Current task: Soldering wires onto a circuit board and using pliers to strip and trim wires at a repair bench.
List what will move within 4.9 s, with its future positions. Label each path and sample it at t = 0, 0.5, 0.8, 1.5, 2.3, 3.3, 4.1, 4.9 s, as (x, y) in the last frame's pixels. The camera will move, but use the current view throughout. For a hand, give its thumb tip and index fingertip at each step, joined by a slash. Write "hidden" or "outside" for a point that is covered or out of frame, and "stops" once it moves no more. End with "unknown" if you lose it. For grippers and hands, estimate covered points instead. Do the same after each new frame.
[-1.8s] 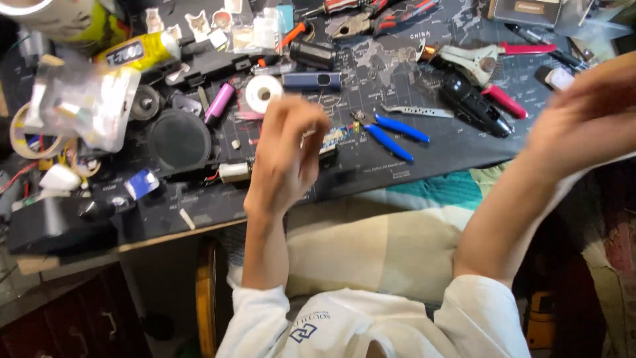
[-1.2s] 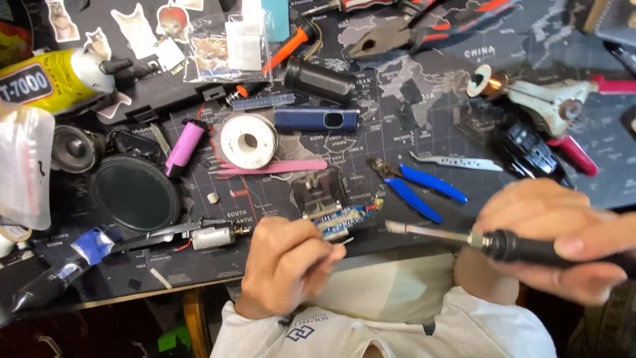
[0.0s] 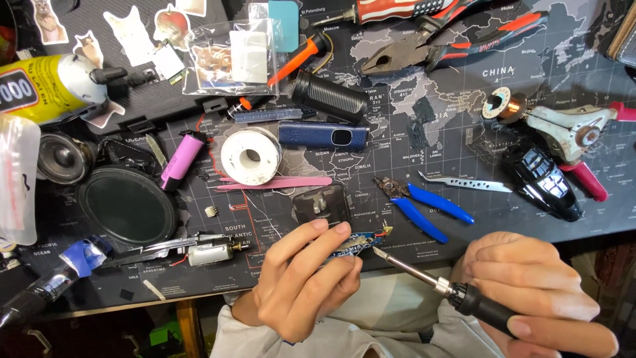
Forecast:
black soldering iron: (480, 305) (479, 306) (481, 305) (480, 302) (481, 302) (481, 304) (571, 287) (625, 288)
left hand: (356, 263)/(347, 256) (355, 268)/(349, 252) (358, 264)/(349, 253) (361, 264)/(351, 253) (360, 263)/(350, 253) (360, 265)/(350, 252) (300, 291)/(305, 272) (226, 274)/(222, 257)
right hand: outside/(535, 319) outside/(533, 316) outside/(529, 315) (552, 357)/(526, 312) (550, 353)/(524, 313) (552, 355)/(523, 312) outside/(624, 297) outside

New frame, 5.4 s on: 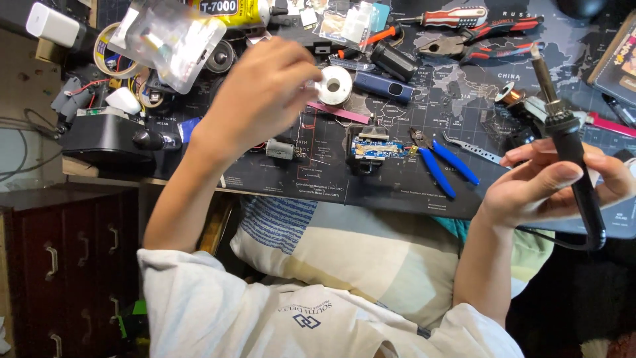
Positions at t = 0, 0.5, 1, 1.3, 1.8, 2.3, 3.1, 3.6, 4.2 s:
black soldering iron: (568, 144) (564, 140) (572, 130) (581, 137) outside outside (512, 174) (481, 187) (418, 218)
small copper wire spool: (509, 94) (509, 94) (509, 94) (509, 94) (509, 94) (497, 97) (429, 186) (383, 195) hidden
white solder spool: (335, 86) (316, 83) hidden hidden hidden (309, 89) stops
left hand: (318, 90)/(318, 83) (305, 97)/(331, 86) (360, 87)/(368, 72) (374, 91)/(397, 67) (375, 88)/(382, 64) (479, 110)/(487, 82) (434, 212)/(465, 180) (391, 210)/(403, 198) (357, 231)/(356, 237)
right hand: (577, 171)/(586, 157) (573, 164)/(578, 153) (571, 155)/(582, 144) (578, 156)/(589, 145) (633, 181)/outside outside (459, 204)/(483, 189) (417, 207)/(459, 217) (365, 242)/(395, 251)

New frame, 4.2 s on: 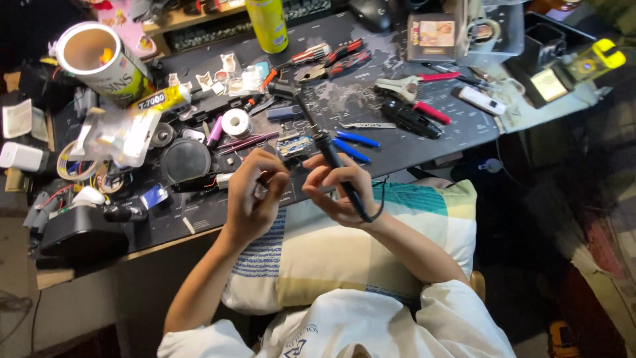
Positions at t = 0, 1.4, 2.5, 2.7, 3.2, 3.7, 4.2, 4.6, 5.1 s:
black soldering iron: (329, 152) (348, 165) (342, 149) (336, 162) (328, 167) (324, 175) (349, 174) (346, 164) (308, 193)
small copper wire spool: hidden (275, 205) hidden hidden (251, 212) (261, 238) (265, 239) (269, 234) (272, 231)
left hand: (287, 170)/(290, 177) (284, 214)/(292, 198) (280, 190)/(260, 194) (288, 181)/(260, 203) (287, 200)/(292, 203) (288, 238)/(273, 212) (304, 256)/(279, 234) (264, 221)/(274, 215) (264, 237)/(266, 208)
right hand: (305, 189)/(326, 182) (325, 180)/(332, 191) (323, 167)/(328, 178) (316, 177)/(318, 187) (309, 178)/(310, 190) (302, 187)/(305, 199) (317, 184)/(325, 200) (312, 199)/(334, 199) (289, 236)/(304, 225)

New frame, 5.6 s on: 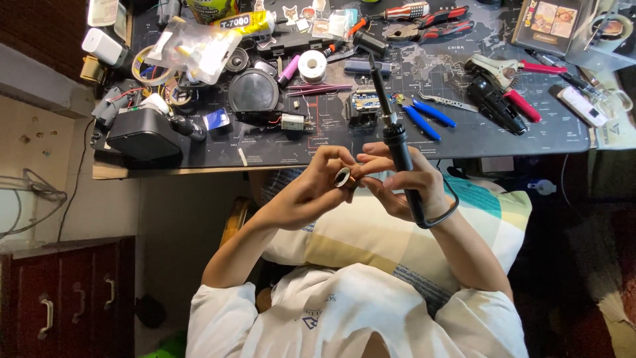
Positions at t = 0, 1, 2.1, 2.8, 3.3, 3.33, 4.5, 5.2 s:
black soldering iron: (397, 146) (422, 159) (465, 91) (358, 84) (364, 81) (366, 82) (368, 79) (402, 89)
small copper wire spool: (346, 178) (338, 173) (343, 182) hidden hidden hidden hidden (302, 147)
left hand: (343, 190)/(352, 160) (349, 187)/(343, 161) (338, 192)/(357, 187) (341, 148)/(338, 121) (353, 130)/(354, 112) (354, 130)/(356, 113) (339, 143)/(335, 133) (324, 130)/(325, 132)
right hand: (364, 180)/(385, 182) (384, 175)/(398, 187) (406, 141)/(448, 132) (341, 116)/(339, 108) (341, 114)/(347, 106) (342, 114)/(349, 106) (335, 122)/(355, 108) (390, 128)/(395, 119)

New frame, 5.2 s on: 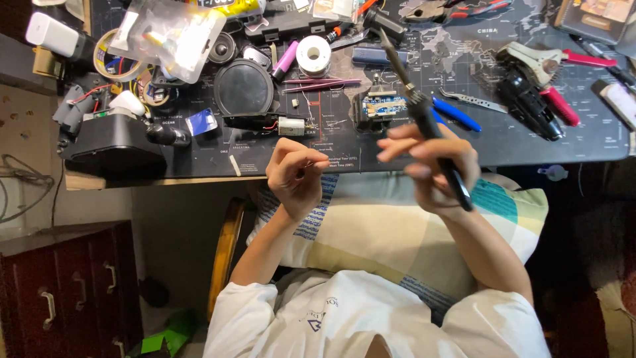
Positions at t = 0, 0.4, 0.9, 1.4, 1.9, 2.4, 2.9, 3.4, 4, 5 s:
black soldering iron: (424, 117) (429, 165) (437, 159) (427, 155) (420, 157) (418, 161) (417, 161) (417, 161) (416, 160) outside
small copper wire spool: (300, 174) (305, 162) (311, 148) hidden hidden hidden hidden hidden hidden hidden
left hand: (326, 154)/(326, 155) (328, 126)/(330, 132) (332, 137)/(333, 143) (335, 156)/(336, 155) (334, 156)/(337, 154) (332, 159)/(337, 157) (331, 156)/(337, 155) (332, 154)/(337, 154) (336, 149)/(339, 154) (301, 139)/(309, 148)
right hand: (407, 165)/(413, 151) (455, 187)/(450, 167) (469, 168)/(460, 158) (456, 157)/(447, 151) (448, 163)/(434, 147) (443, 168)/(431, 153) (442, 169)/(430, 154) (439, 169)/(432, 155) (439, 168)/(430, 160) outside

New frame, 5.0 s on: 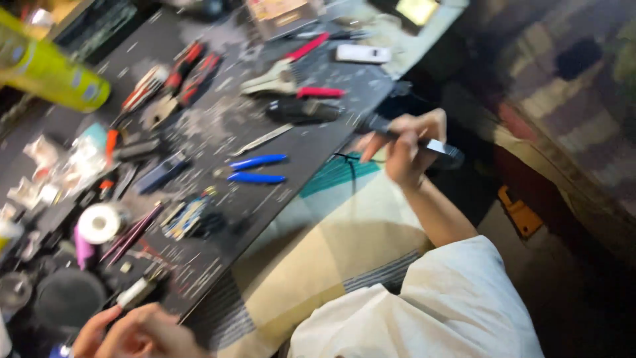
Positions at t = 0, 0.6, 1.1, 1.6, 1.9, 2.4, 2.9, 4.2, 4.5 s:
black soldering iron: (388, 130) (485, 32) (477, 34) (356, 79) (275, 109) (220, 201) (215, 200) (283, 156) (286, 154)
small copper wire spool: hidden hidden hidden (141, 297) (156, 284) (178, 264) hidden hidden hidden
left hand: (132, 310)/(144, 313) (122, 319)/(110, 312) (102, 309)/(105, 303) (145, 263)/(153, 256) (173, 237)/(178, 239) (196, 242)/(200, 241) (200, 235)/(193, 235) (179, 215)/(192, 215) (179, 212)/(191, 210)
right hand: (409, 135)/(410, 130) (477, 26)/(481, 24) (474, 26)/(474, 24) (447, 83)/(423, 70) (317, 147)/(301, 146) (205, 224)/(212, 231) (203, 222)/(209, 232) (295, 165)/(276, 173) (308, 157)/(295, 140)

